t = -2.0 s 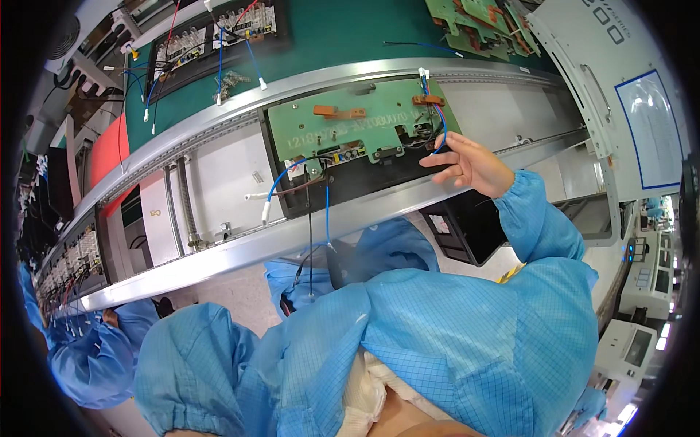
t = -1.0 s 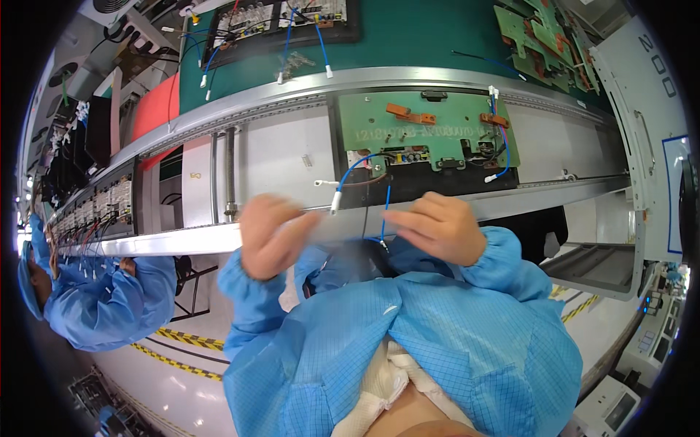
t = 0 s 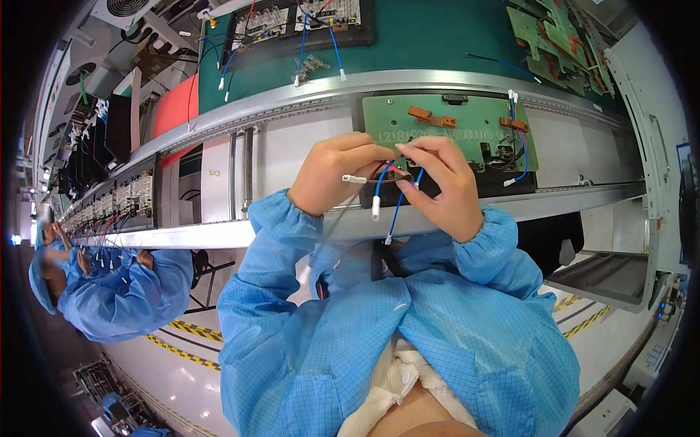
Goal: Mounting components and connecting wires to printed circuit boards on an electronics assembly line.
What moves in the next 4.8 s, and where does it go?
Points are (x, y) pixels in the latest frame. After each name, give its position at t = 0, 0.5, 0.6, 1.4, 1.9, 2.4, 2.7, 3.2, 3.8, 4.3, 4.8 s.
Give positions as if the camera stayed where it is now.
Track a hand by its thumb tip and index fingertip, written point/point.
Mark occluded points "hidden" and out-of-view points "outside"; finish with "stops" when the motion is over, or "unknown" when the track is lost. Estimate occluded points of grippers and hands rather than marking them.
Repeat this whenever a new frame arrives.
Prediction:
bunch of colored wires with white connectors: (394, 175) (408, 135) (406, 135) (427, 126) (439, 121) (452, 119) (470, 120) (478, 128) (470, 119) (491, 127) (481, 123)
left hand: (382, 165)/(392, 153) (398, 148)/(403, 136) (398, 145)/(405, 133) (414, 134)/(414, 126) (432, 129)/(449, 118) (469, 127)/(453, 121) (479, 130)/(465, 128) (492, 127)/(480, 121) (477, 122)/(460, 108) (493, 129)/(466, 99) (484, 116)/(449, 108)
right hand: (410, 181)/(405, 146) (417, 148)/(418, 121) (416, 147)/(416, 119) (425, 146)/(431, 140) (419, 140)/(429, 137) (436, 145)/(444, 145) (445, 135)/(439, 132) (463, 139)/(456, 146) (464, 139)/(471, 153) (480, 153)/(489, 161) (474, 141)/(482, 151)

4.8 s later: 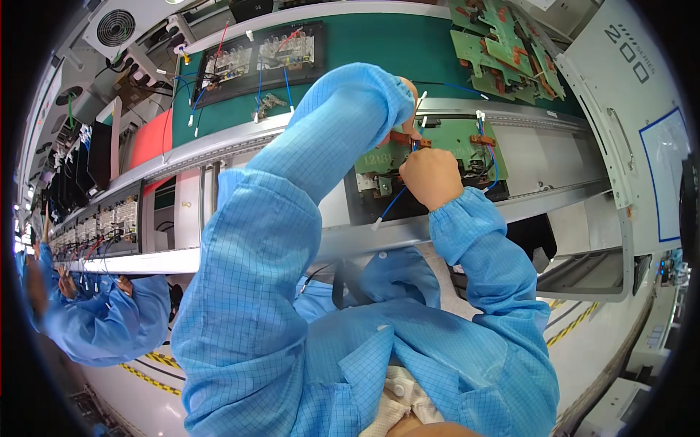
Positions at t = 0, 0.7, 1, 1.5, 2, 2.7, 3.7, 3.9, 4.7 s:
bunch of colored wires with white connectors: (415, 145) (407, 163) (418, 161) (431, 153) (425, 153) (434, 154) (444, 152) (442, 152) (501, 159)
left hand: (415, 139)/(382, 135) (407, 148)/(405, 148) (421, 147)/(416, 143) (429, 141)/(417, 135) (398, 181)/(402, 167) (380, 168)/(384, 166) (374, 160)/(377, 159) (372, 159)/(371, 160) (441, 175)/(431, 192)
right hand: (407, 164)/(416, 172) (407, 163)/(411, 167) (415, 162)/(424, 168) (449, 90)/(449, 86) (420, 103)/(416, 103) (435, 184)/(426, 190) (453, 171)/(453, 195) (445, 173)/(439, 187) (421, 224)/(415, 210)

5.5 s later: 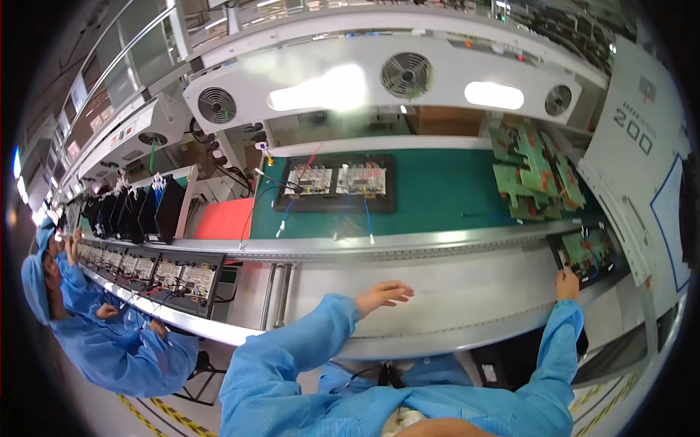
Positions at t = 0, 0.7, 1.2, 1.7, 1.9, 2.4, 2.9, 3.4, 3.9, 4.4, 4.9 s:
black circuit board tray with green cover: (587, 256) hidden hidden hidden (599, 234) stops
green cover plate with orange clamps: hidden hidden hidden hidden outside (428, 174) (430, 171) (419, 195) stops
black tray holding two circuit boards: (184, 280) (184, 280) (184, 280) (184, 280) (184, 280) (184, 280) (184, 280) (184, 280) (184, 280) (188, 299) (201, 299)
left hand: (408, 288)/(416, 290) (366, 285)/(376, 289) (378, 284)/(387, 289) (370, 298)/(380, 302) (367, 294)/(375, 299) (362, 270)/(367, 273) (256, 371)/(263, 368) (195, 373)/(196, 366) (213, 353)/(186, 346) (222, 369)/(195, 359) (223, 373)/(198, 362)
right hand: (560, 267)/(560, 270) outside unknown

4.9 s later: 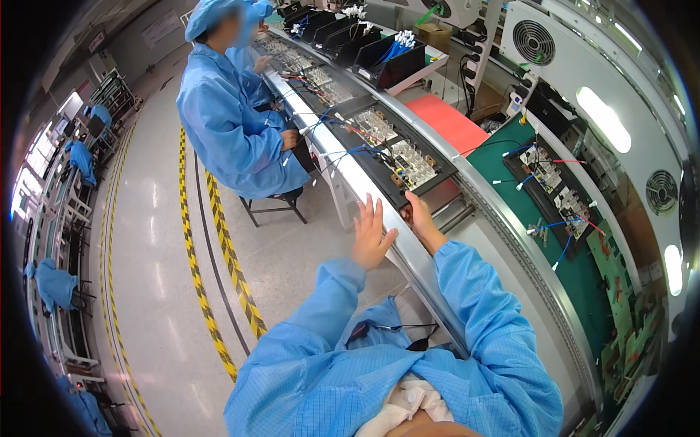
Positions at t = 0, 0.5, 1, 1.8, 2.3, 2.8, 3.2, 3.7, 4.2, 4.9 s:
green cover plate with orange clamps: (612, 271) (612, 271) (612, 271) (612, 271) (625, 264) (629, 292) (624, 277) (620, 260) (610, 253) (584, 266)
black tray holding two circuit boards: (396, 151) (442, 195) (494, 244) (523, 280) stops
left hand: (394, 231)/(377, 201) (301, 224)/(310, 224) (448, 200)/(454, 193) (532, 206)/(526, 211) (519, 199)/(513, 204) (526, 190)/(525, 196) (604, 246)/(622, 233) (597, 233)/(597, 225) (585, 222)/(587, 216) (538, 223)/(539, 221)
right hand: (410, 190)/(404, 203) (466, 247)/(461, 260) (528, 296)/(520, 305) (604, 295)/(600, 293) (622, 277)/(618, 273) (655, 291)/(655, 286) (622, 266)/(629, 262) (614, 268)/(623, 258) (593, 283)/(597, 279) (588, 308)/(595, 298)

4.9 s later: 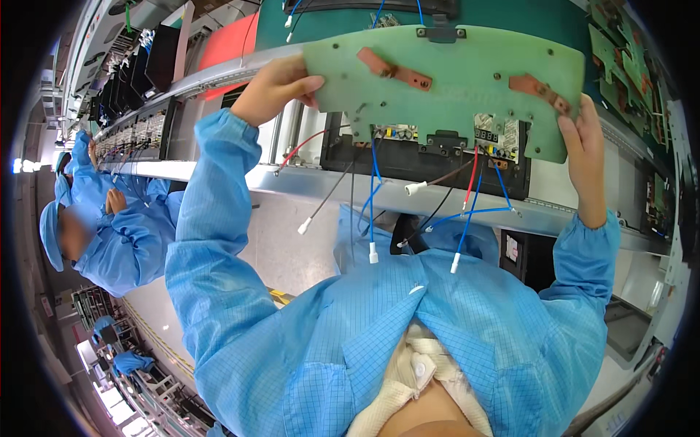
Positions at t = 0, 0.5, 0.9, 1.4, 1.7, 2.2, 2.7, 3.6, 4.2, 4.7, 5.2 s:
green cover plate with orange clamps: (443, 90) (440, 97) (446, 100) (451, 105) (457, 106) (462, 110) (459, 111) (472, 113) (481, 51) (483, 79) (567, 171)
left hand: (319, 81)/(330, 71) (342, 74)/(343, 71) (352, 81)/(354, 73) (364, 81)/(359, 78) (373, 82)/(367, 75) (378, 83)/(374, 73) (377, 87)/(371, 81) (423, 109)/(436, 68) (433, 61)/(444, 27) (430, 82)/(440, 41) (420, 123)/(427, 78)
right hand: (563, 117)/(563, 88) (541, 109)/(531, 98) (543, 111)/(531, 102) (539, 117)/(529, 108) (542, 118)/(534, 106) (535, 125)/(549, 97) (538, 125)/(547, 94) (533, 110)/(522, 87) (534, 59)/(523, 49) (543, 82)/(528, 70) (581, 164)/(579, 138)

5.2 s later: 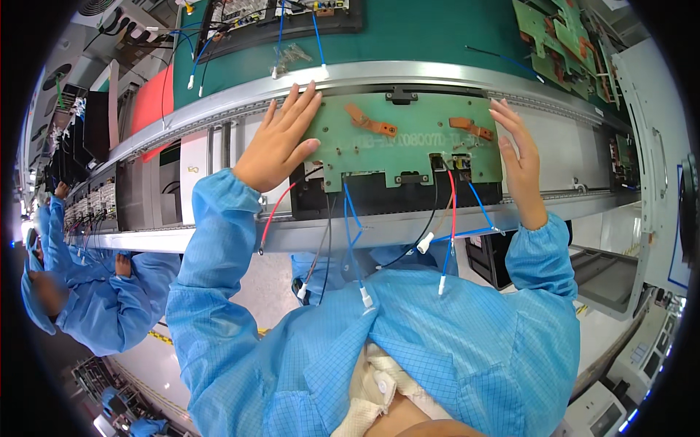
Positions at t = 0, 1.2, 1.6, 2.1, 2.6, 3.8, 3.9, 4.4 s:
bunch of red, blue, black and brown wires: (452, 210) (480, 188) (503, 161) (515, 129) (524, 132) (514, 126) (526, 130) (512, 132)
left hand: (318, 141)/(319, 96) (462, 183)/(503, 161) (507, 179)/(521, 160) (532, 147)/(515, 137) (539, 145)/(523, 139) (529, 120)/(501, 96) (545, 134)/(513, 119) (516, 157)/(500, 135)
right hand: (501, 137)/(493, 110) (470, 168)/(473, 162) (484, 154)/(484, 147) (522, 162)/(517, 144) (508, 148)/(504, 146) (522, 145)/(528, 159) (529, 152)/(533, 164) (514, 153)/(518, 162)

